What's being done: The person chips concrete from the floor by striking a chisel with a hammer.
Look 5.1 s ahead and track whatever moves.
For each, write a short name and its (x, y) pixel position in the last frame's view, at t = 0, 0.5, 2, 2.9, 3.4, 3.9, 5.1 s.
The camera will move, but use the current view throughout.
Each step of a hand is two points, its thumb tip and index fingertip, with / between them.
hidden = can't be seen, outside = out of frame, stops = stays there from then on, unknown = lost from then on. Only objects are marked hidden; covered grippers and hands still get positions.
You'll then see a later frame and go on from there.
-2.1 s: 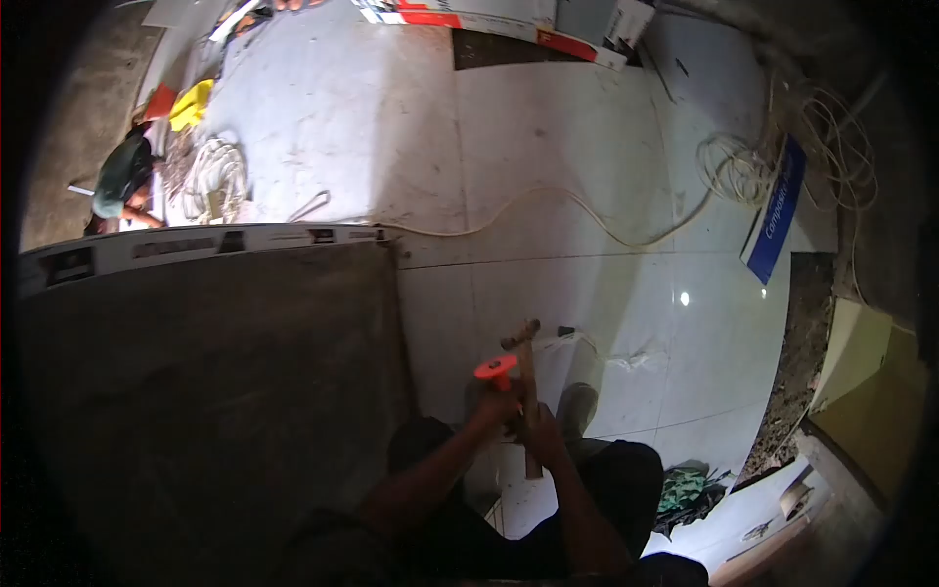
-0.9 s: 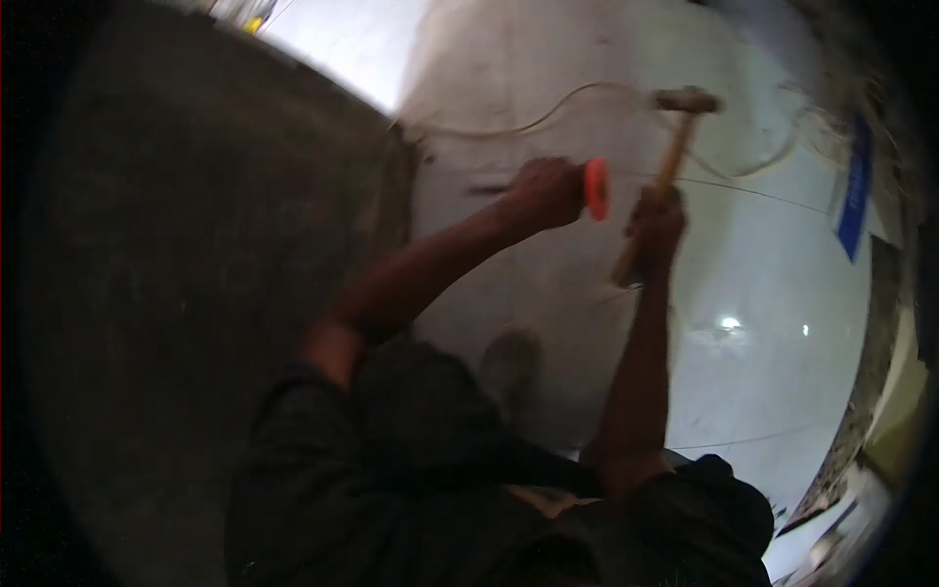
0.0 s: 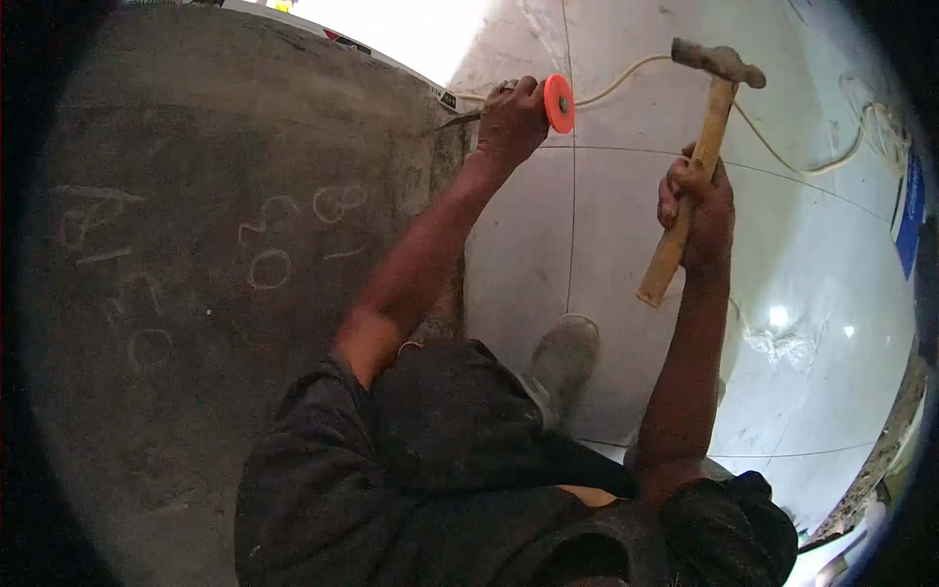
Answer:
chisel with orange hand guard: (553, 104) (539, 104) (531, 103) (555, 103) (527, 93) (525, 104) (513, 108)
wooden-handled hammer: (704, 161) (794, 182) (592, 193) (750, 182) (598, 185) (589, 183) (773, 232)
left hand: (545, 106)/(542, 94) (539, 105)/(531, 92) (531, 100)/(524, 93) (558, 111)/(551, 102) (541, 99)/(534, 90) (534, 104)/(529, 94) (521, 117)/(515, 101)
right hand: (686, 164)/(687, 153) (764, 163)/(769, 144) (596, 199)/(602, 195) (722, 174)/(719, 177) (618, 197)/(615, 200) (560, 209)/(573, 210) (758, 198)/(758, 206)

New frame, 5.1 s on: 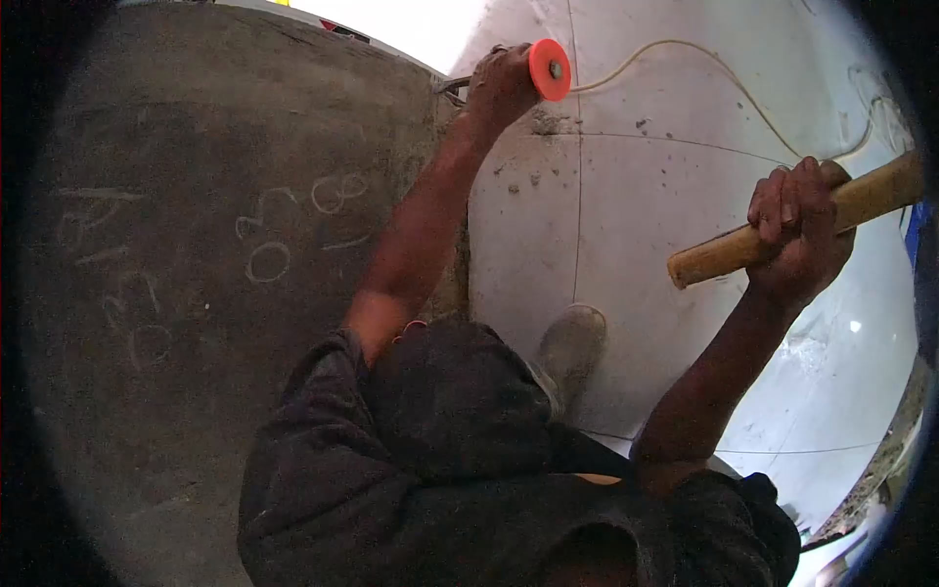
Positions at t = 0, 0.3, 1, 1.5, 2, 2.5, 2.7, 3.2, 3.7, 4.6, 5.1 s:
chisel with orange hand guard: (543, 70) (544, 62) (533, 68) (542, 57) (533, 47) (535, 48) (532, 56) (535, 85) (525, 103) (510, 101) (420, 61)
wooden-handled hammer: (829, 210) (819, 208) (608, 152) (785, 161) (670, 134) (672, 134) (627, 135) (787, 178) (615, 206) (589, 198) (787, 246)
left hand: (551, 80)/(545, 63) (549, 75)/(542, 55) (536, 79)/(532, 62) (547, 68)/(543, 48) (539, 53)/(531, 40) (538, 54)/(532, 37) (545, 62)/(539, 43) (551, 91)/(542, 69) (547, 104)/(536, 84) (536, 100)/(524, 81) (467, 67)/(458, 42)
right hand: (816, 172)/(813, 182) (808, 176)/(803, 178) (619, 156)/(633, 150) (760, 137)/(761, 128) (624, 145)/(629, 142) (616, 127)/(626, 124) (608, 143)/(622, 144) (767, 183)/(767, 159) (600, 225)/(596, 215) (579, 214)/(575, 210) (814, 213)/(814, 192)

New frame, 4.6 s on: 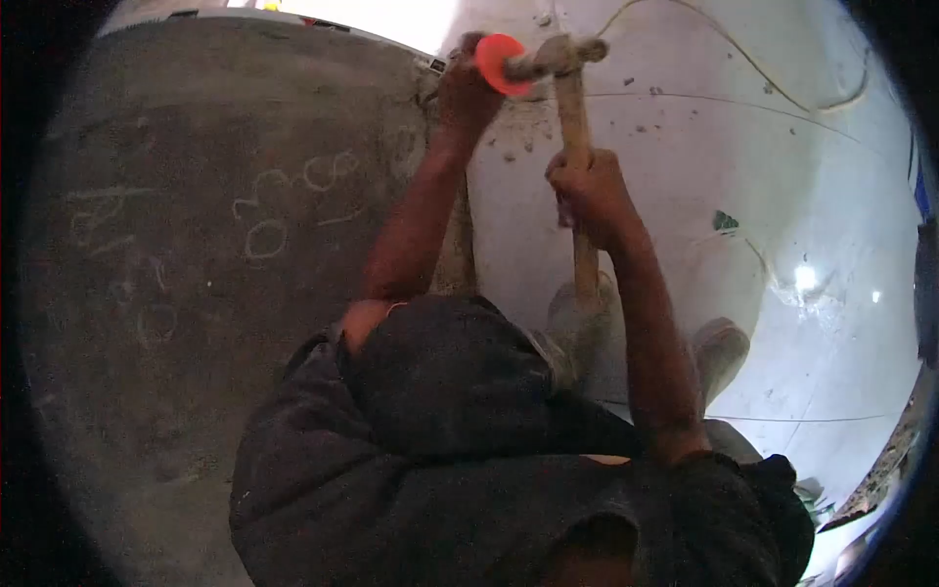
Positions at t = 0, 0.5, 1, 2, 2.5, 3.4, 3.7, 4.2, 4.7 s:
chisel with orange hand guard: (494, 66) (407, 39) (560, 109) (522, 89) (515, 88) (515, 87) (517, 90) (512, 93) (505, 93)
wooden-handled hammer: (577, 147) (773, 167) (778, 155) (653, 168) (595, 173) (597, 173) (762, 172) (714, 173) (781, 182)
left hand: (520, 63)/(506, 47) (450, 39)/(441, 19) (566, 110)/(563, 88) (536, 96)/(521, 74) (535, 88)/(523, 68) (532, 84)/(521, 66) (530, 92)/(517, 71) (527, 95)/(517, 69) (521, 99)/(513, 77)
right hand: (567, 162)/(565, 160) (796, 131)/(792, 109) (759, 124)/(757, 134) (669, 169)/(662, 151) (583, 172)/(577, 166) (580, 170)/(582, 170) (662, 132)/(673, 123) (667, 143)/(663, 129) (811, 129)/(817, 135)

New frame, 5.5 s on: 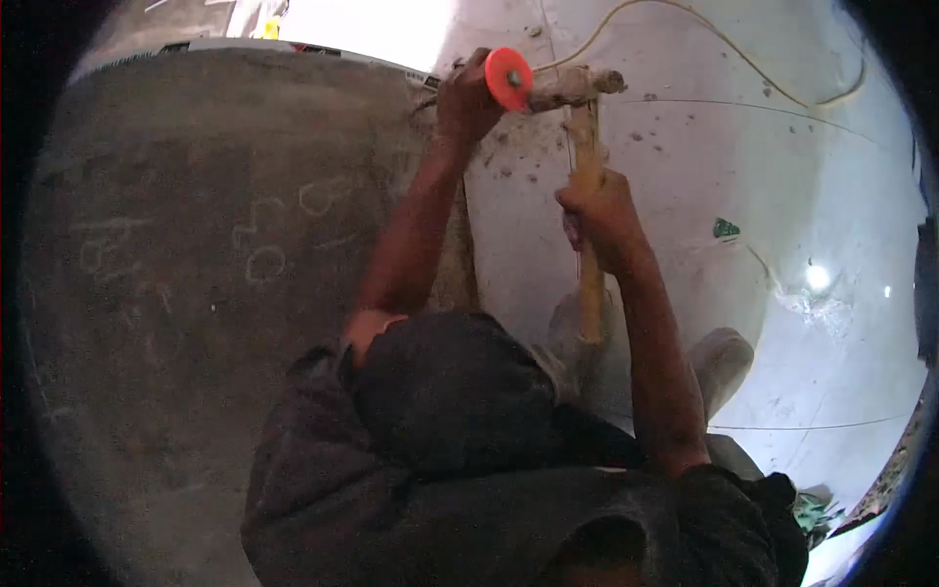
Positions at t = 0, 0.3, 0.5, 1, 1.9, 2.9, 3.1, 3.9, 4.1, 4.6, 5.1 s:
chisel with orange hand guard: (502, 81) (500, 76) (491, 78) (502, 78) (498, 93) (374, 101) (316, 134) (480, 136) (488, 149) (499, 150) (506, 156)
wooden-handled hammer: (587, 169) (679, 134) (589, 166) (746, 156) (618, 148) (679, 72) (634, 67) (762, 189) (724, 224) (788, 353) (679, 262)
left hand: (519, 82)/(506, 63) (509, 78)/(497, 59) (508, 77)/(498, 60) (517, 82)/(506, 60) (513, 96)/(503, 77) (413, 92)/(405, 74) (377, 107)/(371, 94) (501, 139)/(482, 116) (500, 151)/(481, 128) (507, 155)/(492, 131) (513, 161)/(499, 140)
right hand: (561, 182)/(572, 191) (610, 122)/(614, 127) (563, 178)/(573, 185) (717, 119)/(725, 138) (586, 158)/(601, 168) (650, 7)/(651, 19) outside (727, 183)/(741, 141) (676, 234)/(689, 191) (823, 342)/(843, 202) (652, 266)/(649, 241)

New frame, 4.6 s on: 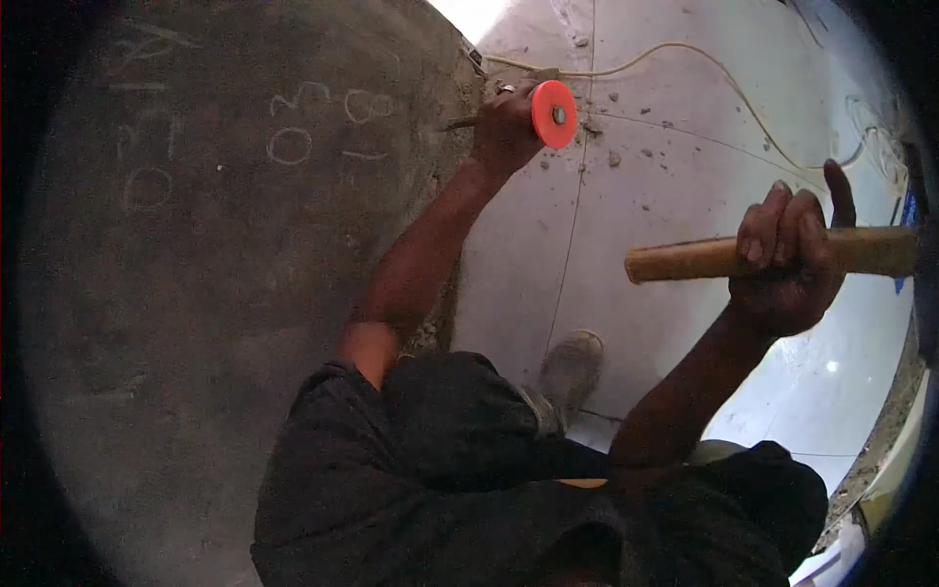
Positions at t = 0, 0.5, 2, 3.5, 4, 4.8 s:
chisel with orange hand guard: (547, 114) (553, 121) (538, 119) (561, 123) (555, 114) (535, 97)
wooden-handled hammer: (804, 252) (696, 227) (629, 214) (817, 253) (681, 204) (608, 180)
left hand: (553, 121)/(547, 96) (557, 127)/(552, 104) (551, 125)/(546, 100) (573, 126)/(573, 104) (567, 114)/(564, 90) (556, 108)/(547, 85)
right hand: (828, 231)/(829, 160) (675, 226)/(672, 208) (606, 228)/(606, 231) (791, 221)/(802, 200) (657, 194)/(650, 189) (592, 194)/(594, 195)

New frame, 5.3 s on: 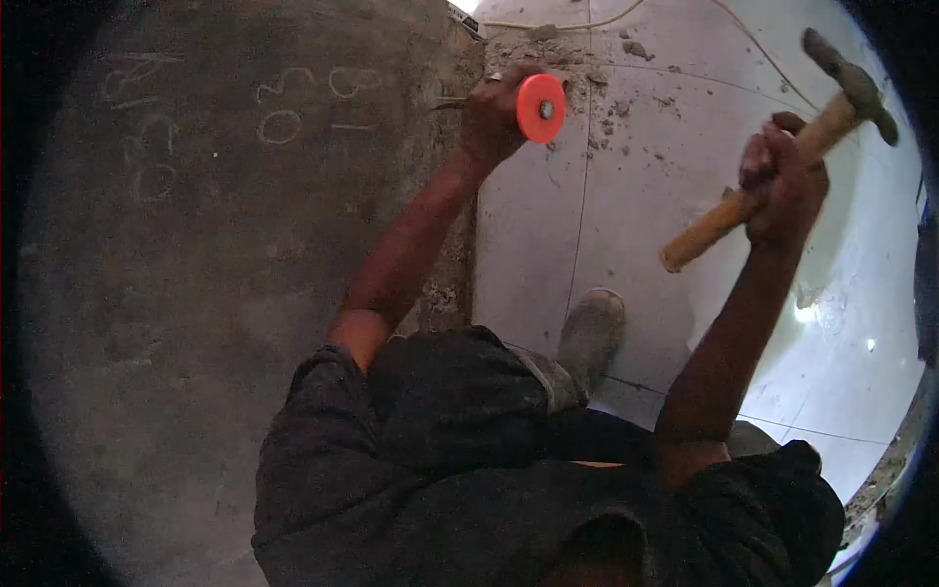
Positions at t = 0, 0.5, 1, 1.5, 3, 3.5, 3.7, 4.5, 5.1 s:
chisel with orange hand guard: (534, 109) (528, 74) (534, 83) (516, 72) (418, 47) (538, 108) (531, 113) (522, 91) (522, 100)
wooden-handled hammer: (795, 156) (624, 182) (629, 136) (665, 147) (760, 174) (795, 230) (772, 214) (622, 173) (754, 191)
left hand: (547, 106)/(544, 85) (544, 76)/(533, 57) (542, 77)/(531, 57) (525, 76)/(512, 59) (473, 92)/(461, 72) (545, 111)/(537, 91) (538, 116)/(530, 95) (537, 100)/(525, 73) (538, 107)/(525, 82)
right hand: (771, 129)/(774, 118) (626, 174)/(626, 182) (602, 146)/(606, 156) (638, 135)/(636, 137) (754, 119)/(755, 99) (852, 191)/(831, 214) (819, 185)/(803, 199) (595, 178)/(601, 195) (745, 156)/(727, 154)

